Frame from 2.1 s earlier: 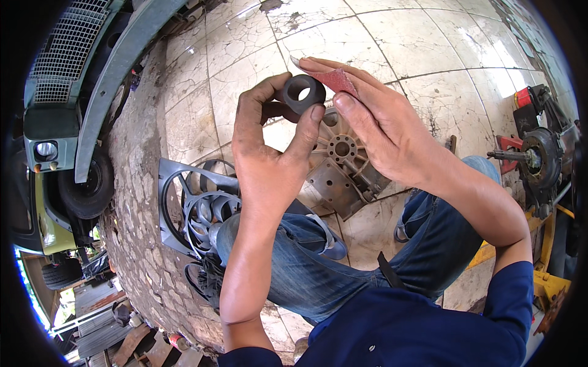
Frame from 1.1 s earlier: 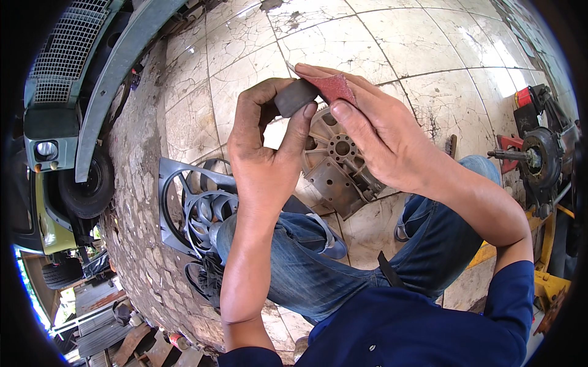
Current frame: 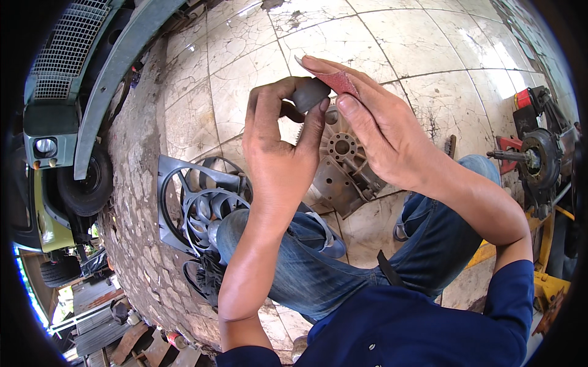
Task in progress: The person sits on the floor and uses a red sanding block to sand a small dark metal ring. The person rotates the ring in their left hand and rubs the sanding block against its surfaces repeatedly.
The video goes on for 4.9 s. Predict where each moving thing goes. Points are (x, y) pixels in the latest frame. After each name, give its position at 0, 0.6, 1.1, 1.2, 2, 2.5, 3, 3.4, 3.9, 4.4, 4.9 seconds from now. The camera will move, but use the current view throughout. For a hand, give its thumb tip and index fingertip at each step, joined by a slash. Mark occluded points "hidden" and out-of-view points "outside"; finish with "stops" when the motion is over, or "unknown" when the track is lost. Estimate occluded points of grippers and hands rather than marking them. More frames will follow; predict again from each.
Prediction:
small dark ring: (311, 94) (315, 97) (315, 96) (316, 102) (335, 108) (338, 109) (312, 96) (299, 91) (304, 94) (305, 98) (298, 95)
left hand: (323, 110)/(304, 90) (328, 110)/(307, 92) (328, 107)/(304, 87) (331, 108)/(306, 87) (344, 118)/(323, 97) (346, 119)/(327, 92) (324, 105)/(297, 78) (313, 100)/(290, 78) (318, 102)/(294, 80) (316, 106)/(296, 88) (314, 106)/(290, 86)
right hand: (340, 101)/(312, 67) (346, 93)/(312, 69) (345, 92)/(313, 71) (345, 94)/(313, 73) (353, 72)/(320, 86) (360, 65)/(330, 87) (353, 75)/(325, 94) (348, 75)/(323, 94) (334, 98)/(320, 103) (338, 96)/(320, 88) (339, 85)/(322, 102)

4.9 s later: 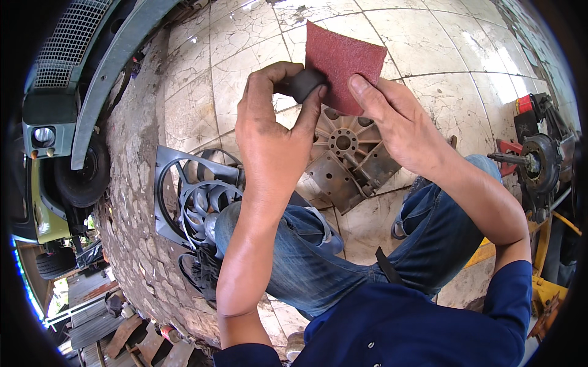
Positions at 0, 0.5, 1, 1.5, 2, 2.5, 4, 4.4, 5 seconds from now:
small dark ring: (307, 84) (330, 100) (323, 93) (320, 87) (320, 88) (312, 85) (327, 90) (324, 90) (320, 88)
red sandpaper sheet: (343, 66) (339, 74) (342, 74) (342, 74) (347, 67) (354, 54) (345, 60) stops
left hand: (322, 97)/(299, 75) (339, 109)/(324, 84) (331, 103)/(316, 82) (325, 100)/(310, 77) (326, 99)/(309, 76) (321, 98)/(303, 84) (336, 104)/(320, 88) (340, 100)/(321, 91) (346, 102)/(327, 90)
right hand: (350, 75)/(330, 93) (356, 61)/(332, 86) (351, 68)/(334, 88) (353, 66)/(335, 93) (359, 68)/(341, 95) (370, 65)/(344, 89) (356, 76)/(337, 95) (350, 77)/(336, 99) (356, 77)/(339, 88)

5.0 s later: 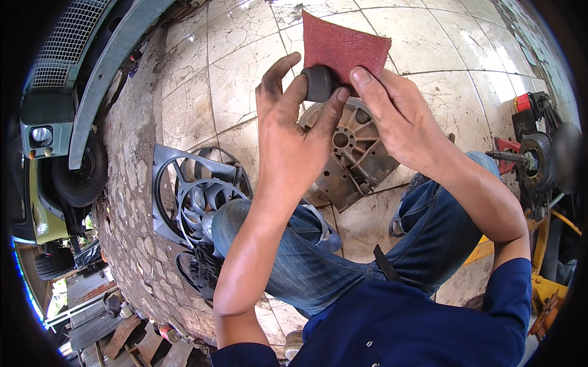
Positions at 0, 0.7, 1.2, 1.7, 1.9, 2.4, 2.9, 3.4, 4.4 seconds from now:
small dark ring: (317, 83) (313, 102) (324, 109) (320, 108) (323, 113) (321, 112) (322, 111) (325, 107) (315, 104)
red sandpaper sheet: (344, 53) (319, 85) (313, 90) (309, 90) (311, 94) (309, 95) (314, 95) (313, 87) (304, 86)
left hand: (344, 98)/(325, 86) (325, 114)/(314, 109) (330, 122)/(322, 106) (332, 118)/(324, 107) (336, 123)/(327, 110) (333, 125)/(323, 110) (343, 135)/(334, 112) (342, 129)/(329, 100) (333, 121)/(319, 94)
right hand: (353, 73)/(337, 84) (336, 107)/(315, 79) (333, 110)/(313, 83) (332, 109)/(310, 84) (332, 114)/(309, 90) (332, 113)/(313, 88) (334, 113)/(314, 90) (336, 107)/(315, 84) (334, 106)/(316, 79)

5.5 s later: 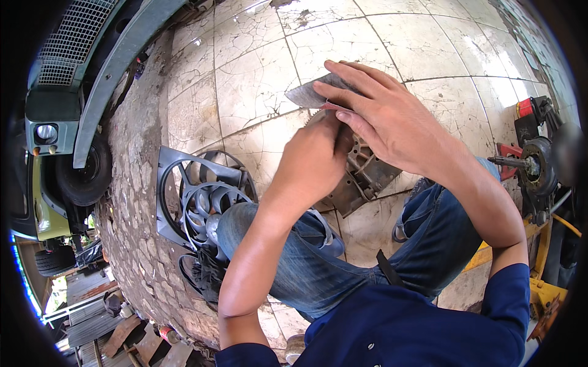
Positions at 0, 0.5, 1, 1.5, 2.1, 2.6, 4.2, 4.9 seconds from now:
small dark ring: hidden (326, 123) (329, 122) (333, 120) (332, 114) (335, 108) (312, 89) (317, 94)
red sandpaper sheet: (317, 94) (313, 95) (321, 100) (316, 96) (324, 96) (330, 89) (341, 86) (342, 94)
left hand: (339, 128)/(336, 126) (339, 127)/(331, 120) (348, 133)/(340, 121) (345, 134)/(334, 129) (342, 130)/(332, 129) (345, 120)/(333, 112) (323, 99)/(304, 84) (332, 107)/(314, 88)
right hand: (344, 113)/(324, 85) (342, 114)/(323, 88) (343, 115)/(326, 93) (345, 113)/(325, 93) (347, 111)/(329, 90) (348, 104)/(337, 86) (347, 92)/(343, 108) (352, 88)/(336, 106)

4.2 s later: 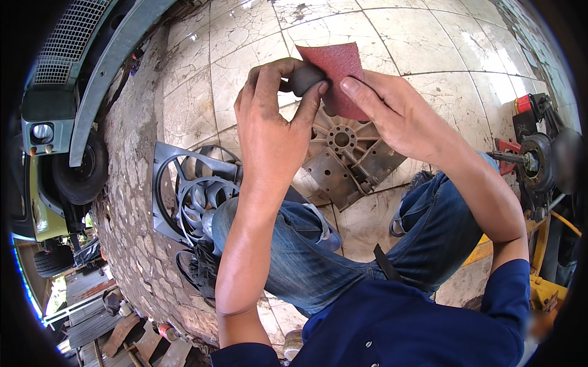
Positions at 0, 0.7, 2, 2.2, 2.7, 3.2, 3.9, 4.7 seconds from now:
small dark ring: (307, 80) (312, 85) (331, 93) (318, 84) (320, 85) (326, 87) (318, 84) (314, 80)
red sandpaper sheet: (337, 76) (338, 84) (344, 75) (340, 71) (328, 69) (333, 64) stops
left hand: (318, 90)/(299, 75) (328, 98)/(309, 78) (336, 104)/(323, 81) (326, 97)/(312, 78) (331, 93)/(314, 81) (337, 89)/(325, 82) (325, 92)/(309, 83) (323, 86)/(309, 79)
right hand: (343, 82)/(339, 99) (348, 78)/(332, 97) (354, 56)/(340, 69) (350, 62)/(336, 79) (341, 88)/(321, 64) (343, 87)/(320, 55) (343, 88)/(328, 62) (344, 86)/(329, 62)

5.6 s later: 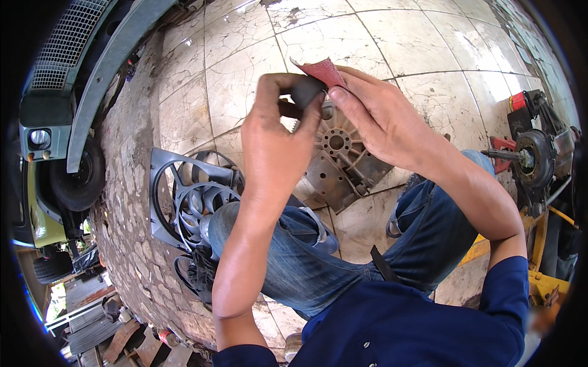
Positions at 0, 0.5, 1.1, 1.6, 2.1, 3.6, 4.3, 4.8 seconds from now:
small dark ring: (309, 92) (304, 85) (308, 84) (304, 85) (312, 92) (321, 99) (316, 93) (320, 103)
red sandpaper sheet: (322, 72) (324, 71) (328, 73) (326, 72) (324, 68) (316, 73) (313, 73) (310, 77)
left hand: (313, 99)/(296, 89) (312, 94)/(294, 81) (313, 94)/(294, 80) (316, 94)/(297, 78) (320, 100)/(302, 87) (335, 98)/(328, 93) (326, 96)/(319, 95) (330, 104)/(326, 97)
right hand: (332, 94)/(320, 77) (331, 91)/(321, 86) (331, 87)/(320, 89) (332, 86)/(319, 81) (332, 87)/(318, 80) (331, 92)/(308, 66) (330, 92)/(305, 70) (328, 96)/(303, 74)

